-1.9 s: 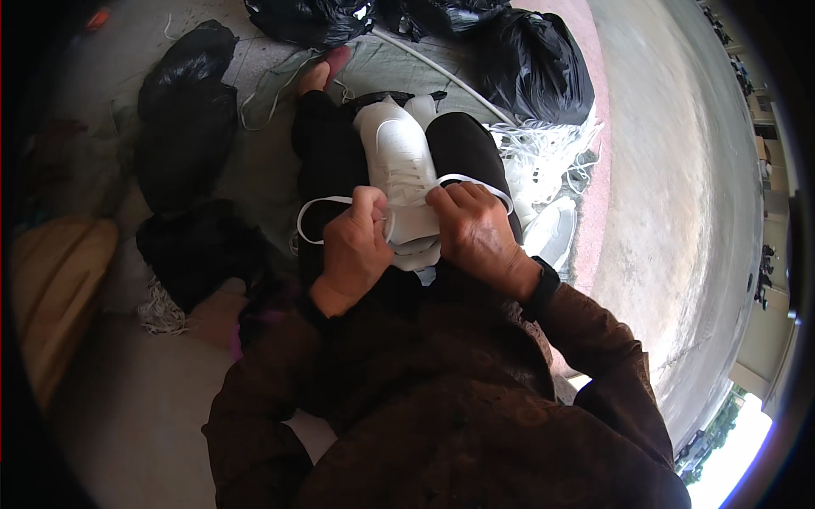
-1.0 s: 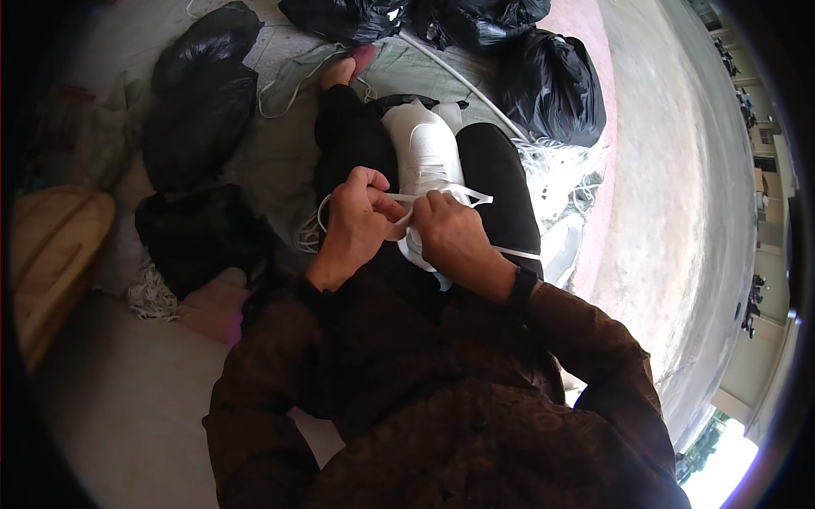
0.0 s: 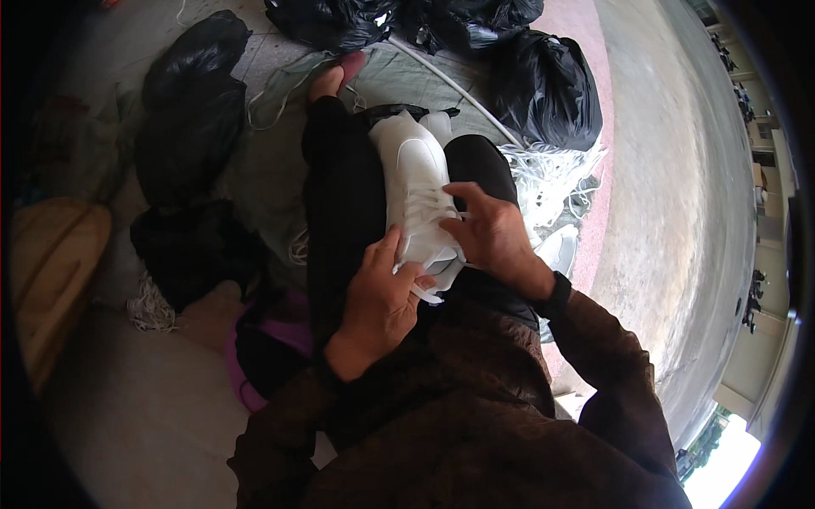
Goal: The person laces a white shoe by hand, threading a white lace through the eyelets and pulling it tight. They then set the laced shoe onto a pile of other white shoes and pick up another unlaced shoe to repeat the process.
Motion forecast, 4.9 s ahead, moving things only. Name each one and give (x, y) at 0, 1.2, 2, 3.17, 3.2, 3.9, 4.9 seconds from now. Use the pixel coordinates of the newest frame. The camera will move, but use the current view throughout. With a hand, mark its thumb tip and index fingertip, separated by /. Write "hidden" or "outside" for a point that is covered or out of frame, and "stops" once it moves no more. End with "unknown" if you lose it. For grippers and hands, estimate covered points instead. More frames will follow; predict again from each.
white shoelace: (428, 235) (425, 216) (427, 241) (415, 241) (418, 240) (425, 222) (424, 224)
left hand: (426, 276)/(418, 270) (413, 238)/(413, 227) (379, 298)/(350, 302) (382, 255)/(377, 248) (382, 252)/(373, 244) (398, 249)/(405, 234) (420, 269)/(425, 263)
right hand: (448, 218)/(452, 198) (443, 216)/(454, 222) (487, 222)/(485, 219) (455, 249)/(453, 244) (460, 243)/(458, 239) (456, 243)/(459, 234) (424, 281)/(441, 271)

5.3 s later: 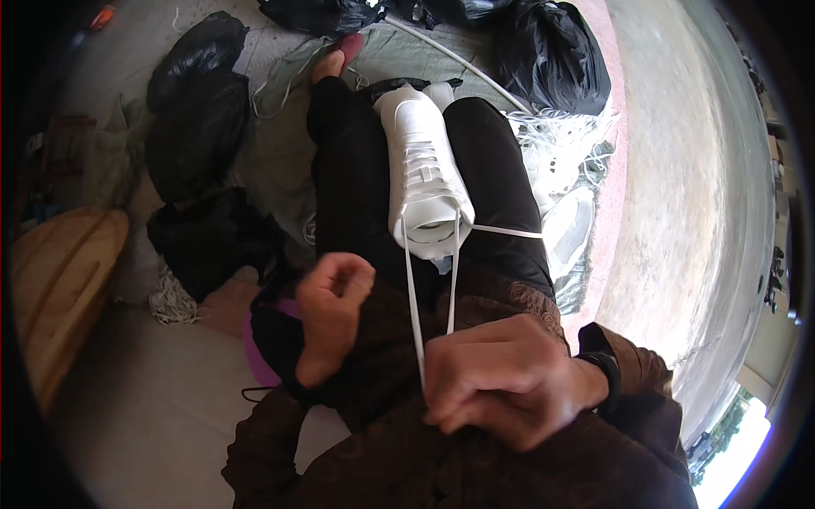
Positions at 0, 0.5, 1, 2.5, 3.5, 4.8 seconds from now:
white shoelace: (427, 193) (438, 207) (430, 212) (414, 173) hidden hidden
white shoe upper: (569, 229) (569, 229) (569, 229) (588, 193) (422, 205) (409, 198)
left hand: (360, 265)/(355, 256) (397, 259)/(400, 232) (413, 249)/(427, 234) (502, 265)/(503, 245) (399, 271)/(374, 231) (396, 257)/(369, 218)
right hand: (432, 412)/(442, 411) (478, 194)/(480, 201) (425, 285)/(414, 277) (574, 254)/(571, 232) (458, 296)/(448, 275) (520, 161)/(515, 161)

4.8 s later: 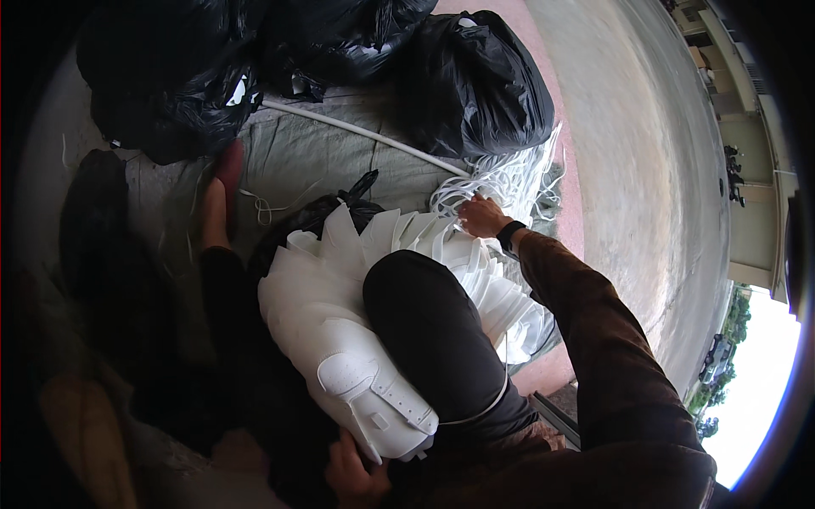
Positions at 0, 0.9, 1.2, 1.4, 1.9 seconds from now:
white shoelace: (463, 197) (375, 441) (375, 407) (382, 395) (354, 387)
left hand: (386, 450)/(345, 427) outside (198, 499)/(199, 505) (168, 479)/(160, 468) (315, 442)/(314, 430)
right hand: (470, 227)/(463, 226) (545, 285)/(543, 283) (540, 285)/(540, 281) (575, 274)/(574, 274) (441, 384)/(441, 385)

